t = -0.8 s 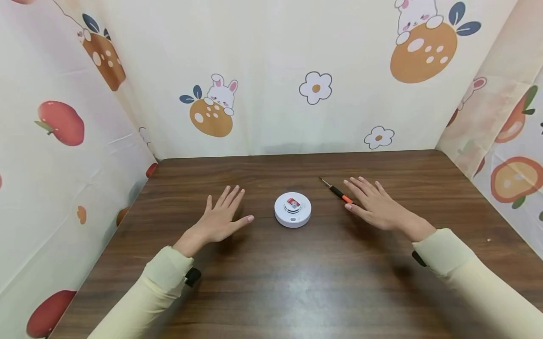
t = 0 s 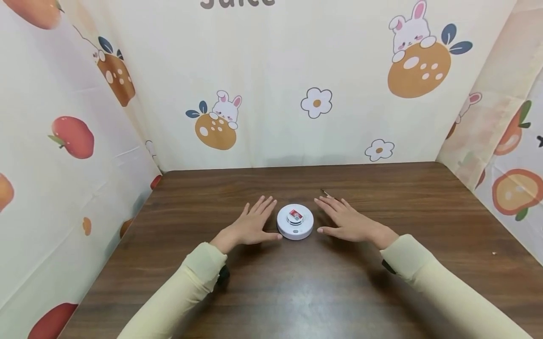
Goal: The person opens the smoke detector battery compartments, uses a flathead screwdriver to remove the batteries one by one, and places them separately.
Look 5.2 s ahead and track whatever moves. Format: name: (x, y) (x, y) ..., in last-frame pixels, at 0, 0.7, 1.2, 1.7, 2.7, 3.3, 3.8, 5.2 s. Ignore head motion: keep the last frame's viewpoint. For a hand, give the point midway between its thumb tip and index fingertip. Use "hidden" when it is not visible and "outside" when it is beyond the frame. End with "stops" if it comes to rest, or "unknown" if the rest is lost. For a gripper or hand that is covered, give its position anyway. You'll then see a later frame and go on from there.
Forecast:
round white smoke detector: (295, 221) (296, 221) (295, 220) (296, 217) (296, 211) (297, 208) (297, 209) (297, 213)
left hand: (278, 219) (290, 220) (288, 218) (289, 216) (286, 213) (286, 210) (284, 214) (283, 214)
right hand: (318, 216) (304, 220) (302, 219) (304, 214) (309, 210) stops

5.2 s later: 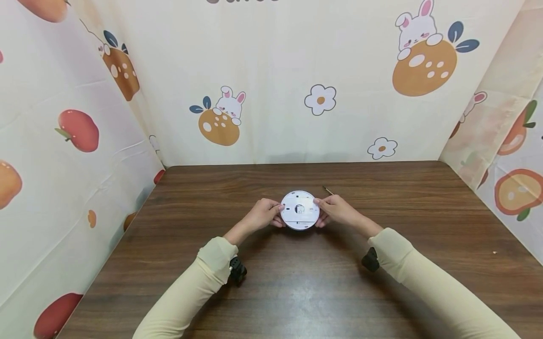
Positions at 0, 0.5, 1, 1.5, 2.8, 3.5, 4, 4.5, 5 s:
white mounting plate cover: (300, 209) (299, 212) (299, 214) (300, 214) (300, 214) (300, 214) (300, 214) (303, 202) (305, 187)
right hand: (315, 209) (313, 213) (313, 215) (311, 205) (309, 213) (309, 213) (310, 206) (314, 195) (317, 183)

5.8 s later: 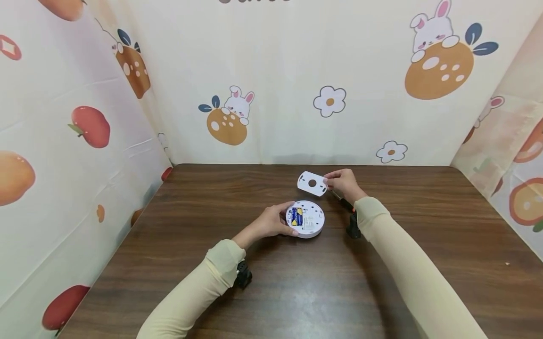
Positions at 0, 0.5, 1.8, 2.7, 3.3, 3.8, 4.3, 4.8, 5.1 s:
black and orange screwdriver: (346, 204) hidden hidden (346, 208) (340, 222) (333, 232) (334, 227) (334, 215) (331, 222)
blue and yellow battery: (294, 217) (294, 217) (294, 218) (296, 223) (301, 225) stops
left hand: (297, 218) (297, 219) (297, 219) (289, 223) (287, 213) (289, 216) stops
right hand: (326, 181) (324, 183) (328, 184) (345, 205) (340, 216) (338, 221) (337, 221) (332, 216) (339, 217)

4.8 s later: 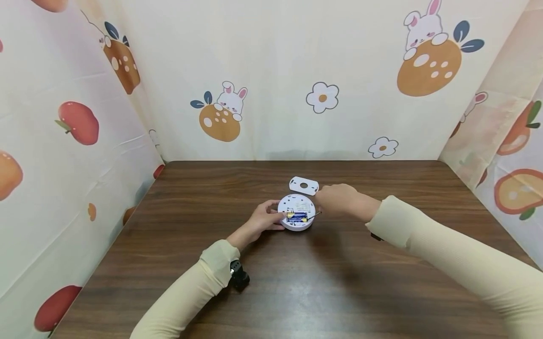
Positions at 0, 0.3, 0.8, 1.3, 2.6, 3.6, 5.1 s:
black and orange screwdriver: (322, 211) (328, 214) (329, 219) (329, 220) (333, 216) (331, 213) (327, 206)
blue and yellow battery: (298, 219) (297, 220) (296, 221) (296, 220) (299, 219) (302, 207) (294, 205)
left hand: (285, 210) (284, 211) (283, 211) (283, 211) (283, 213) (273, 213) (286, 213)

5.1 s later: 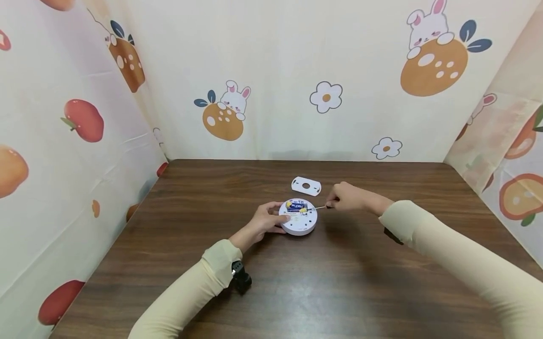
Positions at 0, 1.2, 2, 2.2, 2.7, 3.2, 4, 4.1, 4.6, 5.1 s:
black and orange screwdriver: (329, 206) (335, 211) (348, 203) (349, 203) (349, 206) (348, 204) (351, 206) stops
right hand: (333, 209) (331, 213) (345, 204) (346, 204) (347, 206) (347, 206) (303, 206) stops

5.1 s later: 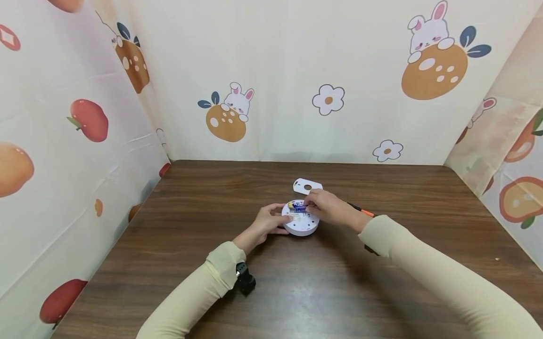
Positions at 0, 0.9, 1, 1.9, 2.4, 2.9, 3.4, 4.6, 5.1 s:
blue and yellow battery: (301, 208) (293, 188) (291, 187) (282, 188) stops
blue and yellow battery: (297, 204) (298, 208) (298, 209) (298, 209) (297, 208) (299, 209) (298, 207) (292, 199) (284, 197)
right hand: (306, 209) (297, 188) (295, 188) (285, 188) (285, 186) (291, 192) (297, 210) (292, 202) (284, 199)

